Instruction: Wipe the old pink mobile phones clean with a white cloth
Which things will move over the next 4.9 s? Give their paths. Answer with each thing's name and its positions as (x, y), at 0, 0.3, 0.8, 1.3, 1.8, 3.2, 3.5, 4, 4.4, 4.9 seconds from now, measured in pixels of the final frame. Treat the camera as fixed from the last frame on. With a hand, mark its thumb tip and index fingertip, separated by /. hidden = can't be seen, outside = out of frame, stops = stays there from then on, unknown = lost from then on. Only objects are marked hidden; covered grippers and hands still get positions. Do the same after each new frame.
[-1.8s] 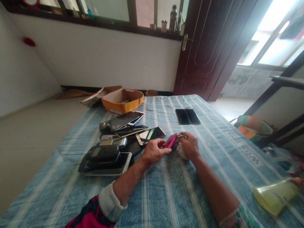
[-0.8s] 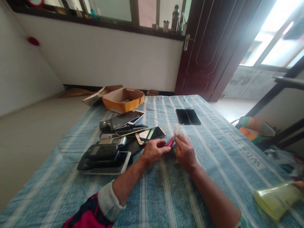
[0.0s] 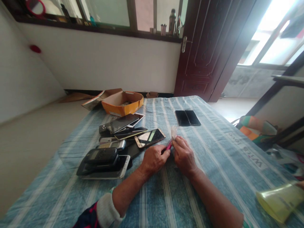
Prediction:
pink mobile phone: (169, 146) (167, 147) (169, 148) (170, 147) (167, 149) (169, 147) (168, 148) (178, 142) (168, 148) (167, 149)
white cloth: (174, 135) (170, 138) (173, 139) (178, 137) (172, 142) (175, 139) (172, 141) (170, 141) (173, 140) (171, 141)
right hand: (178, 147)/(169, 140) (173, 151)/(165, 144) (176, 150)/(168, 144) (179, 148)/(171, 142) (173, 152)/(165, 146) (177, 149)/(170, 144) (173, 152)/(165, 147) (171, 154)/(163, 147) (176, 150)/(168, 146) (173, 153)/(165, 147)

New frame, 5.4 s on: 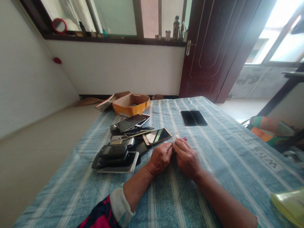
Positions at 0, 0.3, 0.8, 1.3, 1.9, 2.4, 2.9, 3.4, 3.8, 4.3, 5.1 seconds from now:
pink mobile phone: (184, 139) (174, 146) (175, 147) (175, 149) (177, 146) (178, 145) (175, 150) (176, 150) (176, 146) (175, 150) (176, 150)
white cloth: (176, 138) (179, 138) (180, 138) (177, 152) (180, 148) (183, 141) (175, 141) (175, 140) (180, 142) (174, 141) (177, 144)
left hand: (173, 147)/(176, 149) (174, 147)/(176, 148) (174, 147)/(177, 147) (172, 150)/(178, 143) (172, 150)/(178, 143) (174, 149)/(178, 142) (173, 148)/(176, 147) (174, 148)/(177, 147) (174, 147)/(176, 147) (173, 148)/(177, 147) (174, 148)/(175, 135)
right hand: (178, 150)/(169, 144) (180, 148)/(172, 144) (181, 148)/(173, 147) (182, 147)/(174, 141) (186, 144)/(179, 143) (187, 143)/(181, 144) (180, 148)/(173, 149) (182, 146)/(175, 147) (185, 145)/(178, 144) (181, 148)/(174, 149) (183, 147)/(176, 146)

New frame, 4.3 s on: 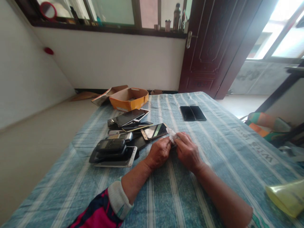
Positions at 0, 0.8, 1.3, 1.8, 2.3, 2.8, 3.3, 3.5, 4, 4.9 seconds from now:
pink mobile phone: (173, 145) (174, 145) (175, 146) (176, 146) (177, 143) (174, 142) (174, 147) (171, 149) (173, 146) (179, 142)
white cloth: (172, 136) (176, 139) (177, 146) (179, 143) (180, 145) (184, 144) (183, 145) (181, 148) (180, 151) (179, 162)
left hand: (171, 143)/(175, 142) (172, 142)/(174, 130) (172, 144)/(178, 138) (171, 145)/(178, 139) (171, 144)/(177, 139) (170, 141)/(175, 134) (169, 143)/(175, 141) (167, 137)/(171, 135) (178, 149)/(178, 141) (168, 135)/(169, 138)
right hand: (180, 143)/(172, 144) (181, 142)/(174, 141) (182, 140)/(177, 137) (184, 138)/(181, 136) (183, 139)/(180, 138) (187, 136)/(185, 134) (186, 137)/(183, 136) (182, 141)/(178, 140) (179, 143)/(177, 140) (176, 159)/(174, 156)

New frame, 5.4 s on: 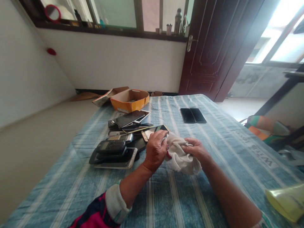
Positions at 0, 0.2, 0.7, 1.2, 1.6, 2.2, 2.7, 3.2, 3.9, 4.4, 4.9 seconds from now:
white cloth: (181, 156) (182, 152) (185, 154) (180, 152) (177, 152) (178, 158) (184, 152) (185, 147) (184, 144) (181, 144) (180, 149)
left hand: (167, 139)/(169, 133) (173, 142)/(175, 133) (180, 151)/(182, 142) (174, 140)/(175, 142) (172, 136)/(174, 140) (178, 142)/(179, 149) (175, 138)/(175, 142) (175, 141)/(174, 147) (175, 149)/(177, 137) (172, 148)/(175, 136) (179, 147)/(177, 145)

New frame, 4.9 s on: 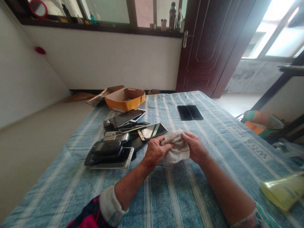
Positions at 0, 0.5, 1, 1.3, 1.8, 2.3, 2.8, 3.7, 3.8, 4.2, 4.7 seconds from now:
pink mobile phone: hidden hidden hidden hidden hidden hidden (170, 153) (174, 144) (174, 144) (171, 145) (169, 148)
white cloth: (176, 147) (174, 145) (169, 144) (173, 147) (176, 146) (180, 146) (179, 145) (189, 132) (181, 135) (170, 145) (174, 141)
left hand: (175, 145)/(174, 143) (172, 141)/(170, 143) (174, 141)/(172, 143) (175, 148)/(178, 144) (175, 145)/(173, 139) (177, 146)/(173, 145) (173, 144)/(169, 148) (172, 152)/(168, 144) (172, 154)/(167, 146) (172, 154)/(168, 149) (169, 155)/(168, 146)
right hand: (180, 135)/(178, 135) (182, 135)/(182, 135) (174, 142)/(174, 131) (176, 144)/(170, 136) (178, 143)/(176, 139) (183, 144)/(178, 139) (182, 143)/(179, 139) (188, 133)/(187, 132) (186, 137)/(182, 135) (174, 149)/(168, 147) (179, 145)/(173, 142)

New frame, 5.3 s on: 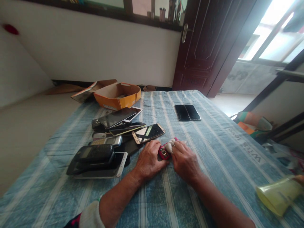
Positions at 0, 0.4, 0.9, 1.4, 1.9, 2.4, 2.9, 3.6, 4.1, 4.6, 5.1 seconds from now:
left hand: (165, 160)/(165, 149) (165, 160)/(165, 149) (164, 159)/(164, 149) (165, 159)/(164, 151) (165, 158)/(164, 151) (166, 158)/(164, 149) (167, 159)/(165, 151) (171, 159)/(166, 149) stops
right hand: (174, 151)/(168, 147) (178, 148)/(172, 147) (170, 151)/(164, 150) (170, 151)/(166, 150) (173, 154)/(170, 159) (174, 155)/(171, 158) (178, 152)/(175, 155) (176, 145)/(174, 147) (177, 147)/(174, 149) (174, 144)/(172, 145) (176, 149)/(174, 153)

